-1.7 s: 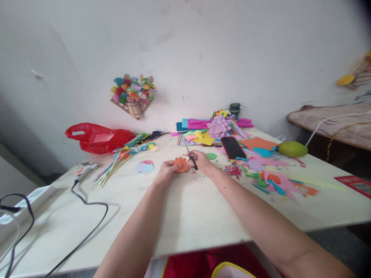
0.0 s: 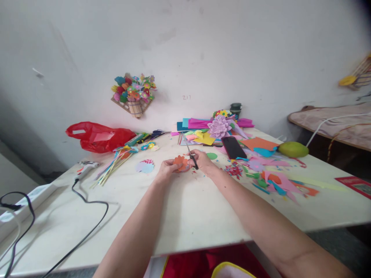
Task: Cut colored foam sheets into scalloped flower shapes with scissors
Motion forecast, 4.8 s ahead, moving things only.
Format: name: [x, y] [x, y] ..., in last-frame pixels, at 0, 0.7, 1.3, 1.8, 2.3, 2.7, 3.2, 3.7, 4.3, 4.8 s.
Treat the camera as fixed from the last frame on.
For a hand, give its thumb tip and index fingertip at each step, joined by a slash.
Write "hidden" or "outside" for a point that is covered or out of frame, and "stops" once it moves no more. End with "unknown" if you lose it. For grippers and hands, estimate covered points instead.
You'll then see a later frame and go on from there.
black-handled scissors: [192, 157] [193, 159] [190, 167] stops
right hand: [188, 163]/[187, 156] [190, 165]/[193, 164] [194, 163]/[193, 162] [187, 160]/[185, 161] [185, 162]/[183, 162] [184, 163]/[183, 163] [184, 162]/[184, 163] [184, 163]/[185, 165] [187, 163]/[184, 153] [187, 161]/[183, 161]

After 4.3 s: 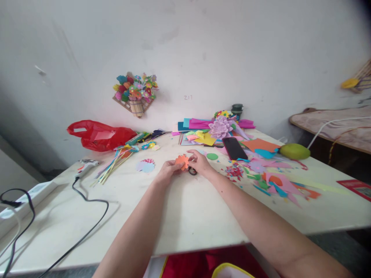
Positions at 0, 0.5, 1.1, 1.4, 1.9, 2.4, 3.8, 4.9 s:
black-handled scissors: [191, 170] [191, 170] [191, 170] [191, 170] [191, 170] [191, 170] [192, 160] [187, 162]
orange foam flower: [183, 161] [183, 160] [186, 152] [209, 148] hidden hidden hidden [205, 157]
left hand: [184, 163]/[185, 166] [184, 164]/[186, 164] [184, 165]/[186, 163] [183, 165]/[186, 164] [182, 164]/[185, 165] [180, 159]/[182, 164] [179, 159]/[178, 160] [178, 160]/[174, 161]
right hand: [188, 163]/[185, 153] [187, 161]/[184, 161] [190, 155]/[188, 155] [210, 151]/[206, 149] [192, 156]/[189, 159] [187, 162]/[191, 166] [188, 162]/[187, 160] [185, 165]/[191, 169]

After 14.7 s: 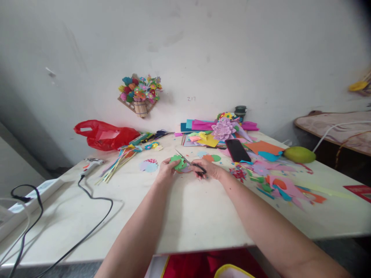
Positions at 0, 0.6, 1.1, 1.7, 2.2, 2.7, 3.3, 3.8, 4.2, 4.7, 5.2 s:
black-handled scissors: [191, 164] [191, 164] [191, 163] [191, 163] [193, 159] [196, 155] [199, 154] [196, 155] stops
left hand: [181, 161]/[180, 159] [181, 161]/[180, 158] [181, 159]/[178, 158] [182, 160]/[180, 159] [183, 161]/[180, 161] [187, 162]/[184, 164] stops
right hand: [189, 167]/[194, 172] [189, 169]/[194, 172] [190, 168]/[193, 171] [190, 168]/[193, 171] [189, 168]/[191, 165] [192, 162]/[192, 155] [194, 158]/[196, 152] [192, 160]/[192, 153] [191, 161]/[193, 154] stops

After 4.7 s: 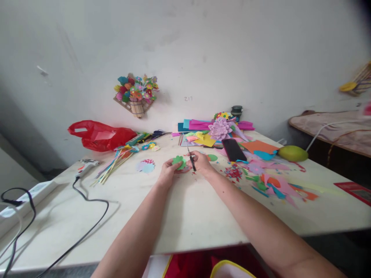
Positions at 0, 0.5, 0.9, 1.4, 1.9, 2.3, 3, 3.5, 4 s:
green foam flower: [179, 162] [180, 164] [179, 163] [176, 161] [174, 160] [175, 160] [174, 161] stops
left hand: [184, 162]/[182, 162] [184, 163]/[182, 164] [184, 163]/[182, 162] [180, 161]/[180, 160] [179, 160]/[177, 159] stops
right hand: [187, 163]/[187, 156] [188, 163]/[188, 156] [186, 163]/[188, 156] [186, 167]/[190, 170] [184, 169]/[189, 171] [183, 171]/[187, 170] [186, 171]/[186, 169] [186, 171]/[187, 169] [186, 170]/[191, 172]

